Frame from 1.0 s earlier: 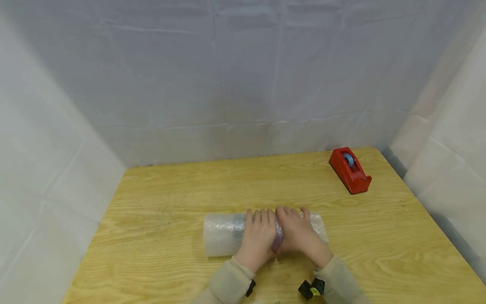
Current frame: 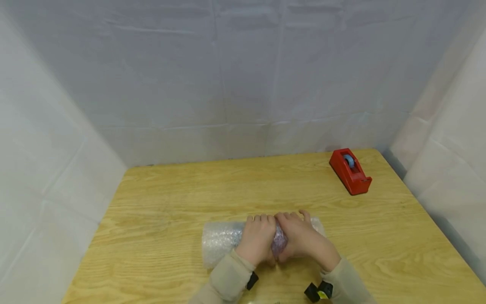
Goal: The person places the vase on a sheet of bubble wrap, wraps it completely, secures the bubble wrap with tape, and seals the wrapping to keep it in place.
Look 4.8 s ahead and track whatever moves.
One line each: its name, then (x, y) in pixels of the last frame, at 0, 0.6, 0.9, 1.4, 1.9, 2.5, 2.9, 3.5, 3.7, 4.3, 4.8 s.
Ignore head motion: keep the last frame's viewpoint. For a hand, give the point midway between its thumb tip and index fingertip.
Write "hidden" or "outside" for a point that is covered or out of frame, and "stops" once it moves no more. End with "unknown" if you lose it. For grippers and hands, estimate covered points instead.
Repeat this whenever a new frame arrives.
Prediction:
vase rolled in bubble wrap: (264, 241) (265, 238) (264, 237) stops
left hand: (265, 239) (266, 237) (267, 236) (265, 233) stops
right hand: (269, 237) (268, 234) (268, 233) (267, 231) stops

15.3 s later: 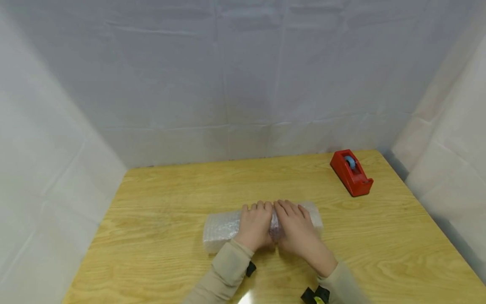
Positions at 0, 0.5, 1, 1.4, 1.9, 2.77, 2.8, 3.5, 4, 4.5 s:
left hand: (265, 224) (265, 228) (264, 223) (269, 221) (263, 210) (261, 201) (261, 201) (254, 203) (267, 209) (256, 199)
right hand: (268, 219) (276, 223) (274, 231) (272, 227) (274, 226) (272, 209) (272, 209) (269, 209) (269, 209) (265, 205)

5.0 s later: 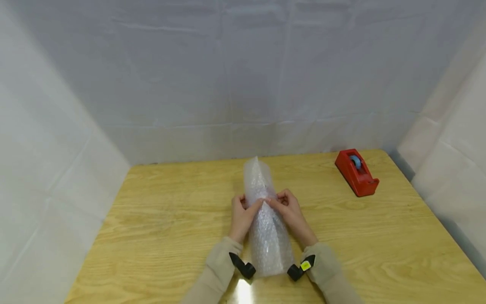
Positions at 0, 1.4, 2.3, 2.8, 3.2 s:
left hand: (247, 195) (256, 189) (256, 187) (256, 187) (247, 185)
right hand: (265, 198) (270, 194) (319, 188) (360, 181) (353, 180)

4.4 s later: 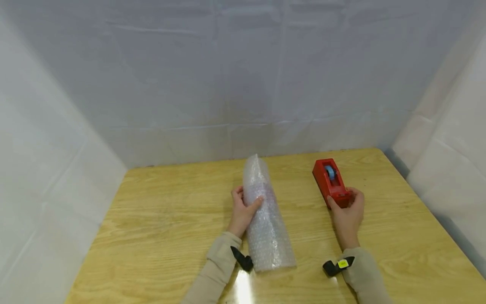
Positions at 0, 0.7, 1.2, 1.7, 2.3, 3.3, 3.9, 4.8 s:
strip of clear tape: hidden (339, 187) (341, 190) (345, 198) stops
right hand: (329, 191) (331, 188) (334, 191) (339, 199) (341, 202) (340, 202) (339, 203) (335, 199)

